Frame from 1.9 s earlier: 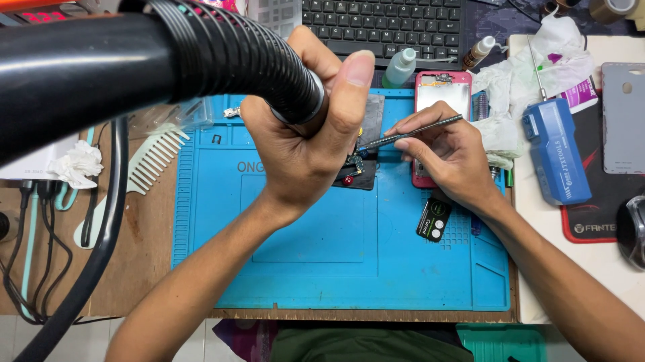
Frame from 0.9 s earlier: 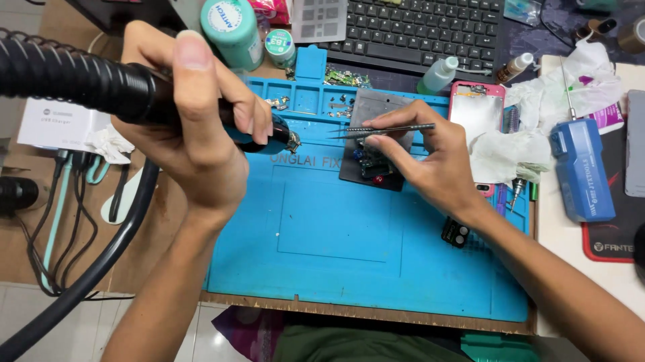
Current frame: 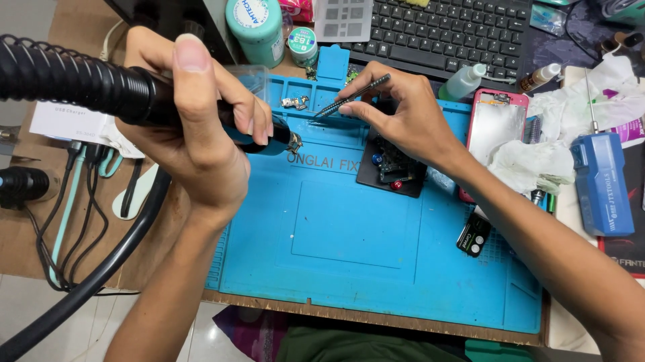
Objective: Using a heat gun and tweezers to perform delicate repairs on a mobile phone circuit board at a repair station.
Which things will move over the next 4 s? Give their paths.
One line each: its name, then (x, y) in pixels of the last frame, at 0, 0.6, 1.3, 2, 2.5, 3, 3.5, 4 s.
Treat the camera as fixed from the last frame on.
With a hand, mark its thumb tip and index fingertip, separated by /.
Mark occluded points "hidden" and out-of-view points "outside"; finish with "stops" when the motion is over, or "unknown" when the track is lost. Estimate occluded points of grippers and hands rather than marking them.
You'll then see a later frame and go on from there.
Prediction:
black hot air gun: (171, 105) (174, 104) (178, 103) (187, 102) (373, 98) (437, 103) (452, 104) (454, 106)
metal tweezers: (351, 98) (350, 98) (350, 97) (388, 105) (482, 146) (477, 152) stops
left hand: (190, 44)/(201, 83) (193, 41)/(206, 82) (198, 44)/(207, 82) (213, 38)/(219, 77) (438, 54)/(395, 97) (516, 64)/(459, 104) (532, 66)/(470, 108) (530, 68)/(462, 112)
right hand: (339, 106)/(342, 99) (339, 106)/(342, 99) (339, 105)/(341, 98) (375, 112)/(378, 105) (470, 151)/(478, 142) (464, 158)/(472, 149) stops

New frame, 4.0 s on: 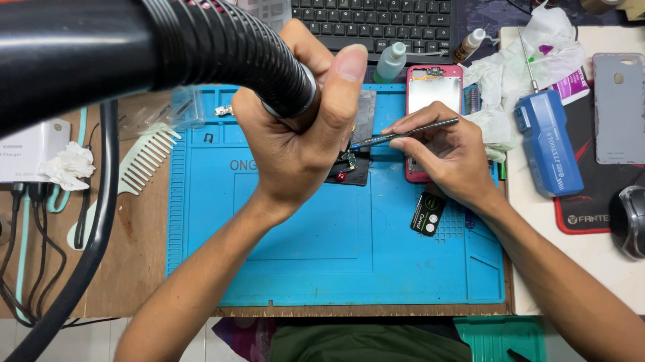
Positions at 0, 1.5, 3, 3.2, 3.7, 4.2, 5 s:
left hand: (356, 53)/(314, 106) (368, 58)/(324, 110) (364, 60)/(324, 116) (364, 58)/(324, 118) (365, 56)/(319, 119) stops

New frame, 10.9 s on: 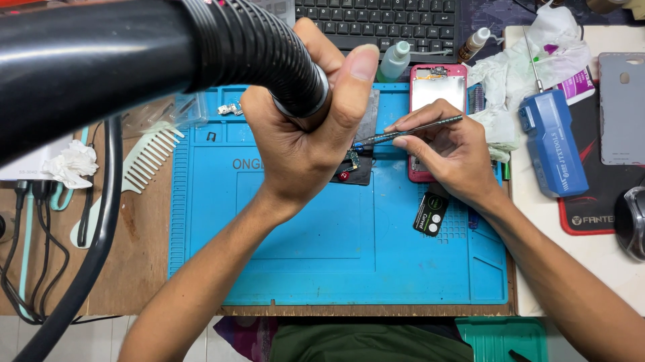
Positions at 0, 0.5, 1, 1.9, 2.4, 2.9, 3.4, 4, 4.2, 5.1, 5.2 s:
black hot air gun: (306, 102) (305, 101) (288, 100) (306, 102) (304, 103) (305, 102) (303, 104) (291, 102) (230, 105) outside outside
metal tweezers: (408, 131) (407, 131) (409, 130) (407, 132) (407, 131) (407, 131) (409, 131) (410, 129) (413, 126) (271, 114) (270, 113)
left hand: (366, 53)/(320, 115) (362, 51)/(324, 105) (348, 47)/(310, 105) (366, 52)/(327, 110) (362, 55)/(324, 112) (362, 51)/(324, 110) (360, 54)/(322, 112) (352, 49)/(313, 106) (281, 56)/(260, 97) outside/(17, 131) outside/(11, 133)
right hand: (397, 140)/(403, 129) (396, 140)/(402, 129) (398, 139)/(405, 128) (396, 141)/(401, 129) (395, 140)/(402, 128) (395, 140)/(401, 129) (398, 140)/(403, 128) (400, 138)/(406, 127) (402, 132)/(407, 123) (264, 122)/(270, 115) (263, 121)/(268, 115)

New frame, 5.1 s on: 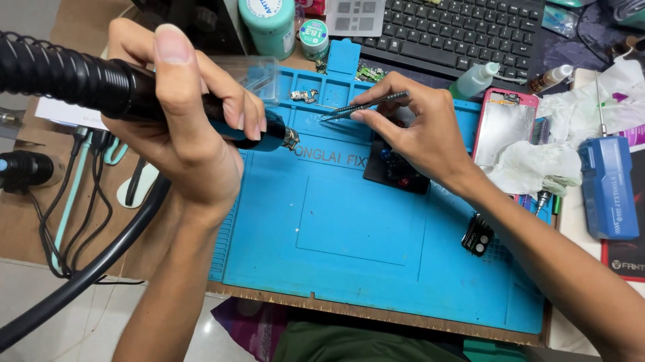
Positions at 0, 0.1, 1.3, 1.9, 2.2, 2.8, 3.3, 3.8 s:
black hot air gun: (156, 99) (153, 97) (167, 96) (172, 96) (227, 97) (381, 79) (440, 84) (482, 97)
metal tweezers: (363, 107) (361, 105) (359, 103) (364, 105) (409, 117) (474, 145) (481, 150) (486, 150)
left hand: (172, 33)/(188, 71) (165, 34)/(182, 72) (187, 36)/(201, 75) (195, 33)/(208, 77) (259, 37)/(253, 78) (438, 33)/(401, 74) (509, 49)/(461, 86) (564, 62)/(497, 100)
right hand: (353, 113)/(360, 107) (351, 113)/(358, 107) (347, 110)/(354, 104) (354, 113)/(360, 108) (402, 124)/(403, 115) (466, 153)/(473, 141) (472, 157)/(480, 146) (474, 157)/(481, 147)

